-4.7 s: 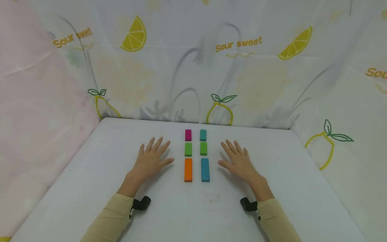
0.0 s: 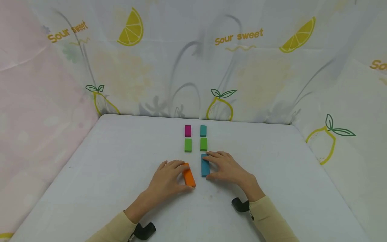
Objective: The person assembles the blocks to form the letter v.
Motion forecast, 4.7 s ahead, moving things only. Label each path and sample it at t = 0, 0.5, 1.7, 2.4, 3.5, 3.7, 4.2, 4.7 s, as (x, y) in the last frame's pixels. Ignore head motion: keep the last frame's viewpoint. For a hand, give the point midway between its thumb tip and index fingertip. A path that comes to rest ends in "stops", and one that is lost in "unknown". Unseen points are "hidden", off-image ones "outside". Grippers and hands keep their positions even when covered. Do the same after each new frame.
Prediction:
long blue block: (205, 166) (205, 166) (205, 166) (204, 171) (203, 175) stops
right hand: (201, 168) (201, 168) (201, 169) (200, 174) (199, 179) stops

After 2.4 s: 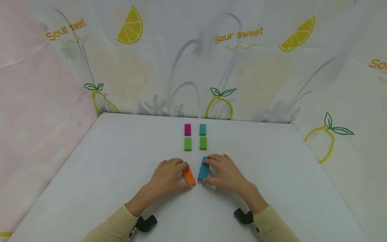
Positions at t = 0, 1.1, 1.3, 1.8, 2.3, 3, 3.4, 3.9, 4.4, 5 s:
right hand: (200, 173) (198, 178) (198, 178) (198, 178) (198, 178) (199, 177) (199, 177) (199, 173) (201, 167) (201, 160)

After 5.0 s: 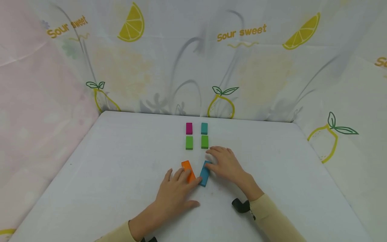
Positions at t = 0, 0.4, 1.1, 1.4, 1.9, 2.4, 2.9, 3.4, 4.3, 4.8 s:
short green block: (204, 142) (204, 142) (204, 142) (204, 142) (204, 142) (204, 143) (203, 143) (204, 142) (209, 147) (210, 151)
right hand: (203, 159) (203, 153) (203, 147) (200, 144) (200, 143) (201, 144) (200, 144) (200, 144) (206, 150) (206, 152)

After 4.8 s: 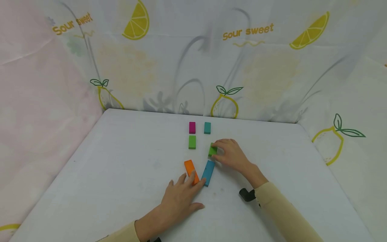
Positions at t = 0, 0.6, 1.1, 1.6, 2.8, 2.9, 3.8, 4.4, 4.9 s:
right hand: (209, 152) (209, 155) (209, 156) (209, 156) (209, 157) (209, 158) (210, 147) (210, 138) (207, 132)

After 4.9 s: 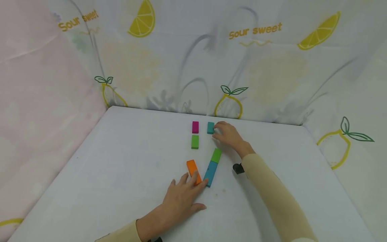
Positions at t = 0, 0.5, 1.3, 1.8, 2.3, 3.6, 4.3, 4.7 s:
short teal block: (210, 128) (211, 128) (212, 130) (211, 130) (216, 134) (220, 141) stops
right hand: (210, 132) (208, 129) (209, 130) (208, 132) (212, 135) (216, 143) stops

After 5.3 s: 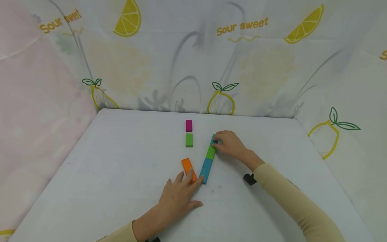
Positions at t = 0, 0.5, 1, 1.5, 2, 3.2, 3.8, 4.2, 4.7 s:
left hand: (200, 192) (200, 192) (200, 191) (199, 191) (197, 189) (182, 161) (178, 151) (180, 146) (183, 140)

